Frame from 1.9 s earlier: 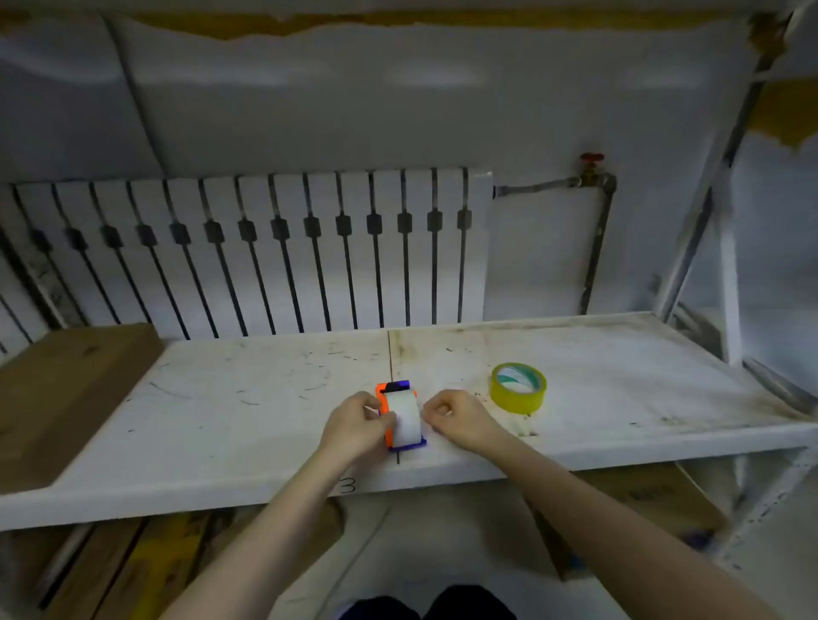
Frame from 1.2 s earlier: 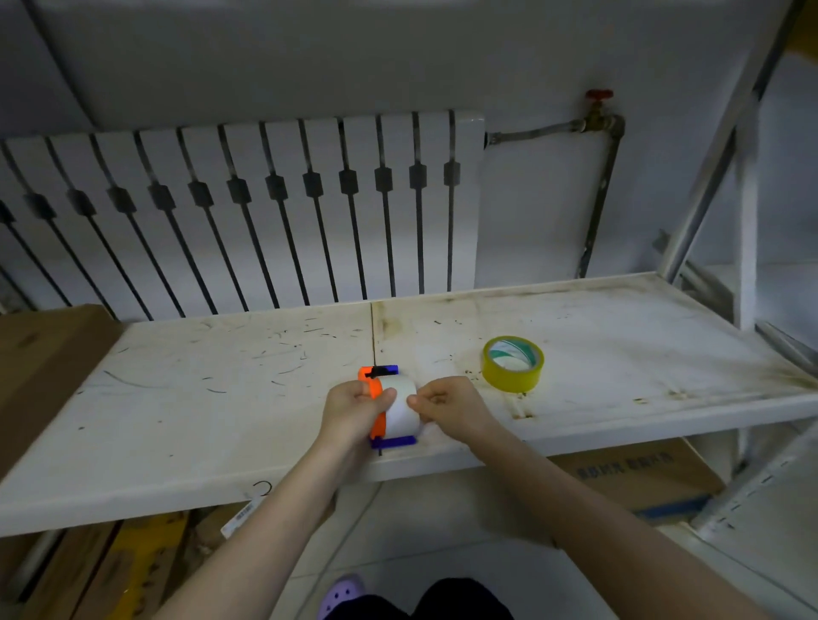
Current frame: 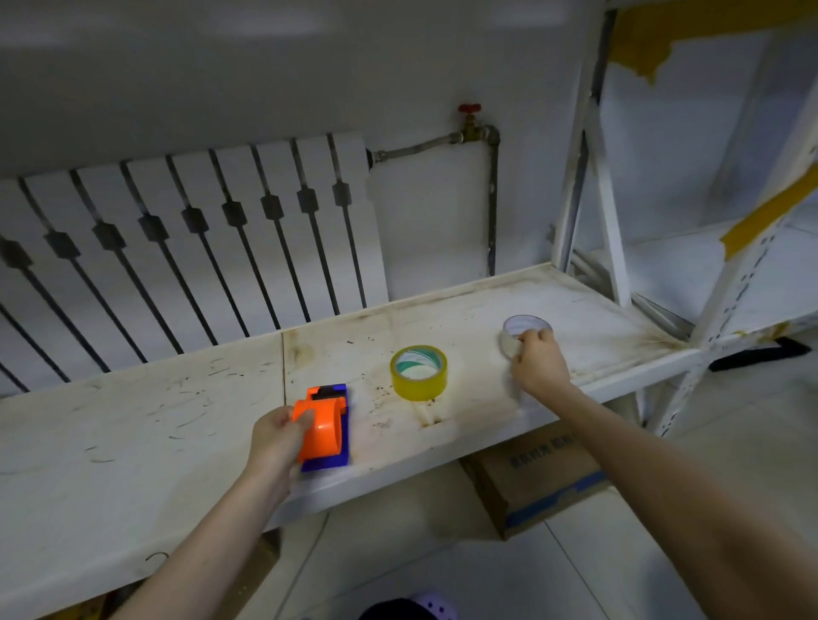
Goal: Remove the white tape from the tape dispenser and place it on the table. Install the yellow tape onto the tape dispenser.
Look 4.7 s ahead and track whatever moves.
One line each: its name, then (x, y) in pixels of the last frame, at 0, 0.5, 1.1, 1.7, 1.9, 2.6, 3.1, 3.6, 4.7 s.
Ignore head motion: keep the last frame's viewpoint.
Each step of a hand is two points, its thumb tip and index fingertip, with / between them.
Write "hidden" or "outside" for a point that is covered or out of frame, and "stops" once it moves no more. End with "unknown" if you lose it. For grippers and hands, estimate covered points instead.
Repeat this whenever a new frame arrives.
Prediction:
orange and blue tape dispenser: (322, 427) (322, 427) (285, 433) (236, 422) (224, 421) (231, 416) (236, 399) (251, 446) (272, 453)
yellow tape roll: (418, 372) (418, 372) (415, 379) (327, 419) (312, 435) (301, 418) (285, 424) (292, 454) (304, 443)
left hand: (311, 409)/(314, 413) (314, 406)/(300, 407) (280, 428)/(285, 420) (252, 449)/(250, 435) (240, 450)/(230, 433) (259, 443)/(249, 431) (263, 443)/(258, 424) (246, 441)/(271, 438) (268, 457)/(285, 447)
right hand: (523, 357)/(525, 341) (498, 356)/(500, 329) (419, 391)/(416, 386) (353, 400)/(345, 412) (337, 424)/(325, 442) (319, 418)/(303, 432) (302, 434)/(290, 439) (304, 457)/(305, 469) (299, 479)/(323, 435)

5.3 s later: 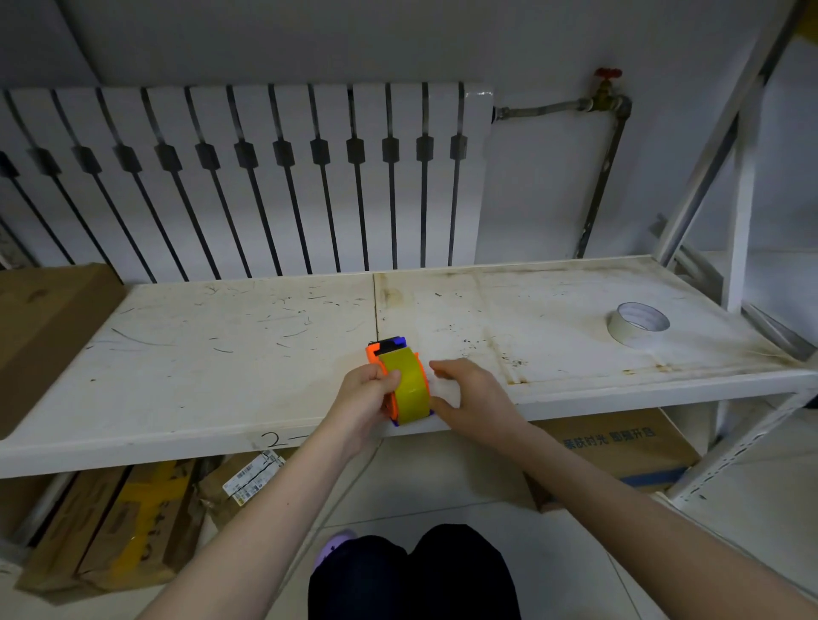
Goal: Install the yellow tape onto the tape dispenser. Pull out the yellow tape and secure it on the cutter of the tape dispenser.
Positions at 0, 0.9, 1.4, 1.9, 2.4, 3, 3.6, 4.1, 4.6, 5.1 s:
orange and blue tape dispenser: (394, 375) (415, 372) (408, 370) (409, 371) (408, 374) (406, 372) (407, 373) (408, 375) (416, 378) (418, 400)
yellow tape roll: (406, 386) (398, 390) (399, 393) (400, 394) (397, 400) (395, 401) (397, 399) (396, 400) (400, 389) (401, 383)
left hand: (400, 372)/(401, 380) (392, 371)/(397, 372) (388, 369)/(394, 377) (395, 397)/(411, 387) (391, 370)/(399, 373) (387, 376)/(395, 378) (388, 383)/(392, 381) (388, 380)/(390, 382) (382, 381)/(386, 376) (412, 397)/(389, 371)
right hand: (429, 392)/(427, 362) (400, 403)/(405, 347) (402, 430)/(398, 364) (401, 420)/(401, 353) (400, 435)/(398, 361) (397, 439)/(392, 362) (399, 437)/(394, 361) (396, 437)/(396, 361) (396, 422)/(407, 348) (407, 351)/(404, 354)

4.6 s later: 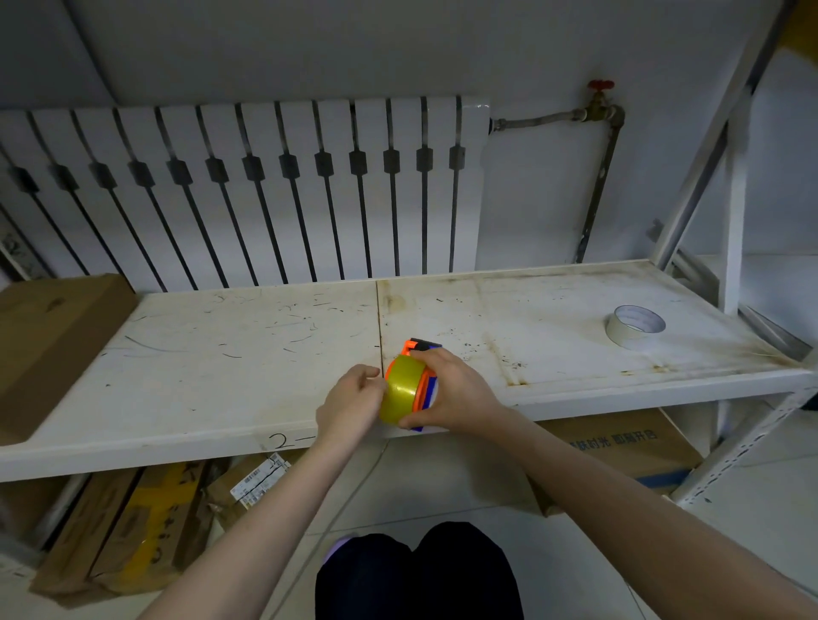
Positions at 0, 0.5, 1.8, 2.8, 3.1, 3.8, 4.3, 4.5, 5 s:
orange and blue tape dispenser: (418, 380) (420, 400) (419, 403) (425, 395) (419, 401) (423, 385) (410, 395) stops
yellow tape roll: (403, 390) (403, 384) (401, 383) (414, 382) (412, 383) (409, 374) (388, 386) stops
left hand: (385, 382)/(389, 378) (414, 397)/(392, 373) (410, 393)/(392, 368) (408, 394)/(410, 343) (411, 396)/(413, 356) (412, 393)/(401, 333) (380, 402)/(378, 357) (403, 393)/(384, 345) (410, 379)/(395, 351)
right hand: (399, 422)/(409, 350) (409, 353)/(406, 356) (404, 352)/(409, 357) (445, 343)/(445, 350) (423, 362)/(419, 348) (440, 315)/(442, 321) (466, 356)/(466, 367) (442, 350)/(456, 349) (438, 343)/(437, 341)

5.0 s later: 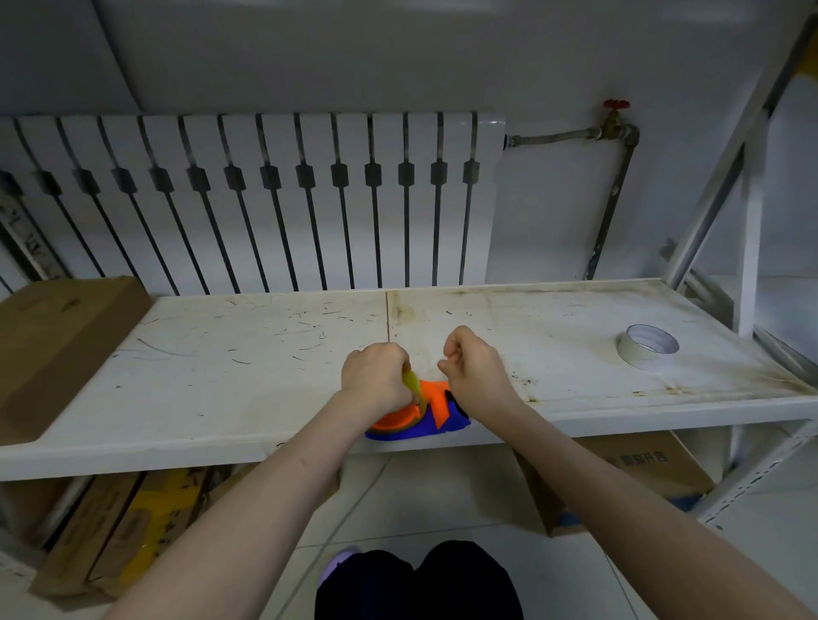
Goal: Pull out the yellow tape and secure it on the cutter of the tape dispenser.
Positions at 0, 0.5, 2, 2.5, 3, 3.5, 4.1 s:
orange and blue tape dispenser: (422, 412) (417, 409) (408, 409) (410, 409) (409, 410) (410, 408) (397, 405)
yellow tape roll: (403, 396) (396, 395) (362, 387) (361, 386) (361, 386) (362, 387) (367, 392)
left hand: (420, 393)/(406, 364) (417, 399)/(399, 350) (423, 408)/(428, 395) (416, 414)/(413, 412) (414, 411)/(407, 415) (411, 413)/(412, 411) (404, 427)/(419, 392)
right hand: (450, 357)/(449, 356) (456, 331)/(460, 319) (467, 396)/(470, 401) (460, 414)/(468, 420) (464, 412)/(472, 410) (468, 402)/(464, 402) (463, 390)/(464, 393)

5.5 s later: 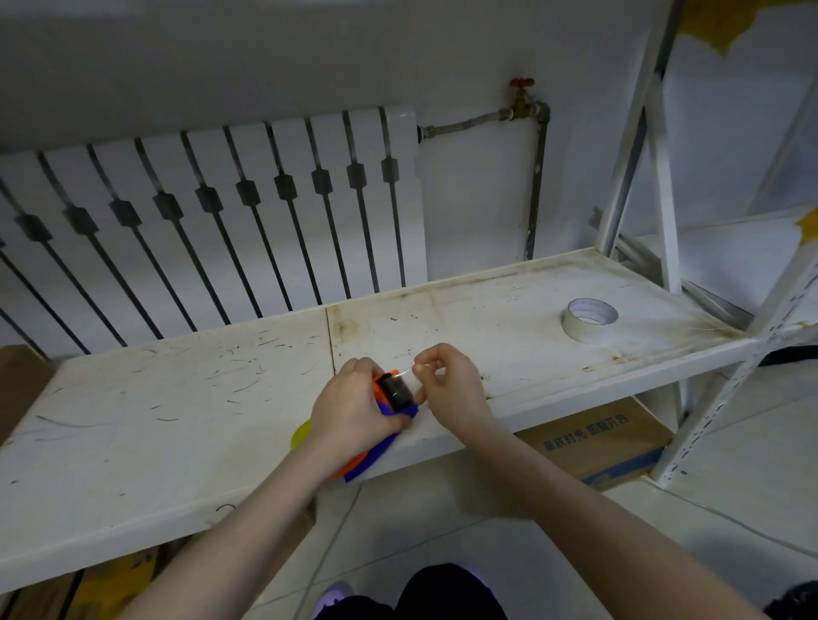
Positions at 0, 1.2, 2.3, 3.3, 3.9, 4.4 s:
orange and blue tape dispenser: (376, 422) (381, 419) (378, 419) (344, 421) (384, 390) (530, 333)
yellow tape roll: (311, 440) hidden hidden (338, 458) (401, 416) (531, 349)
left hand: (412, 413)/(384, 373) (414, 414)/(374, 374) (409, 409)/(370, 369) (361, 391)/(318, 371) (343, 345)/(337, 370) (396, 341)/(393, 336)
right hand: (419, 366)/(417, 362) (407, 360)/(404, 360) (395, 369)/(394, 383) (365, 402)/(350, 387) (380, 456)/(416, 351) (507, 352)/(561, 312)

